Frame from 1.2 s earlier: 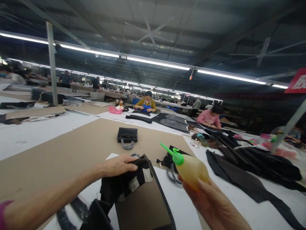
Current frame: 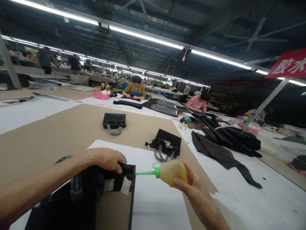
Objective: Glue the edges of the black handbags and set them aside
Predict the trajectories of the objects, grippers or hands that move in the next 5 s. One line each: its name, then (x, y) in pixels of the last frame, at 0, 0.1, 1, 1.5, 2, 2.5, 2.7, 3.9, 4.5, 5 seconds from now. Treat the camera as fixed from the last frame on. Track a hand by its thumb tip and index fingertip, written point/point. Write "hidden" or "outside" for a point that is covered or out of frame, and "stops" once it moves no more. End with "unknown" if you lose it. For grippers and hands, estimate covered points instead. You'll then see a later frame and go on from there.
yellow glue bottle with green nozzle: (172, 172) (172, 173) (166, 167) (167, 165) (165, 165) (166, 178) (164, 178) (167, 174) (167, 176) (168, 182)
black handbag with wrapped handles: (88, 201) (89, 203) (85, 209) (88, 210) (88, 209) (88, 203) (88, 208) (90, 210) (87, 211) (86, 210)
right hand: (174, 176)/(176, 161) (173, 175)/(176, 159) (167, 166)/(172, 154) (168, 164)/(172, 153) (167, 167)/(171, 155) (177, 171)/(170, 166) (175, 173)/(169, 166) (172, 176)/(170, 162) (171, 182)/(169, 166) (172, 189)/(169, 170)

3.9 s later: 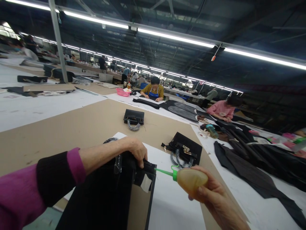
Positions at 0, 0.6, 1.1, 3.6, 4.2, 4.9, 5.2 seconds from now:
yellow glue bottle with green nozzle: (190, 181) (190, 182) (191, 189) (190, 195) (191, 195) (194, 201) (195, 204)
black handbag with wrapped handles: (114, 192) (112, 192) (111, 191) (118, 194) hidden hidden (127, 183)
left hand: (141, 169)/(144, 171) (140, 170)/(143, 172) (140, 170)/(143, 171) (147, 165)/(149, 165) unknown
right hand: (197, 184)/(194, 168) (195, 190)/(193, 172) (195, 198)/(193, 177) (201, 204)/(194, 182) (202, 216)/(189, 185) unknown

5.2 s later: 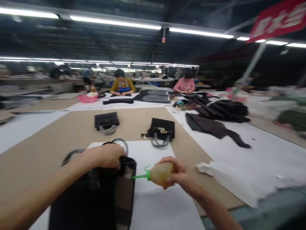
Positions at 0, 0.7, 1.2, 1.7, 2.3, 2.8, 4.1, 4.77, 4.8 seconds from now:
yellow glue bottle with green nozzle: (161, 174) (155, 169) (156, 182) (158, 177) (152, 203) (153, 213) (139, 178) stops
black handbag with wrapped handles: (95, 195) (89, 213) (90, 212) (89, 213) (89, 209) (88, 213) (70, 219) (67, 229) outside
left hand: (125, 165)/(127, 157) (113, 173)/(119, 164) (112, 173)/(119, 164) (112, 172)/(117, 165) (111, 174)/(117, 166) (110, 177)/(114, 167) (87, 187)/(90, 177) (77, 193)/(92, 180) (77, 193)/(92, 180)
right hand: (162, 180)/(157, 162) (160, 173)/(156, 158) (161, 187)/(155, 170) (161, 181)/(156, 165) (156, 205)/(150, 191) (161, 220)/(151, 198) (141, 181)/(139, 168) (140, 182)/(136, 170) (140, 181)/(136, 170)

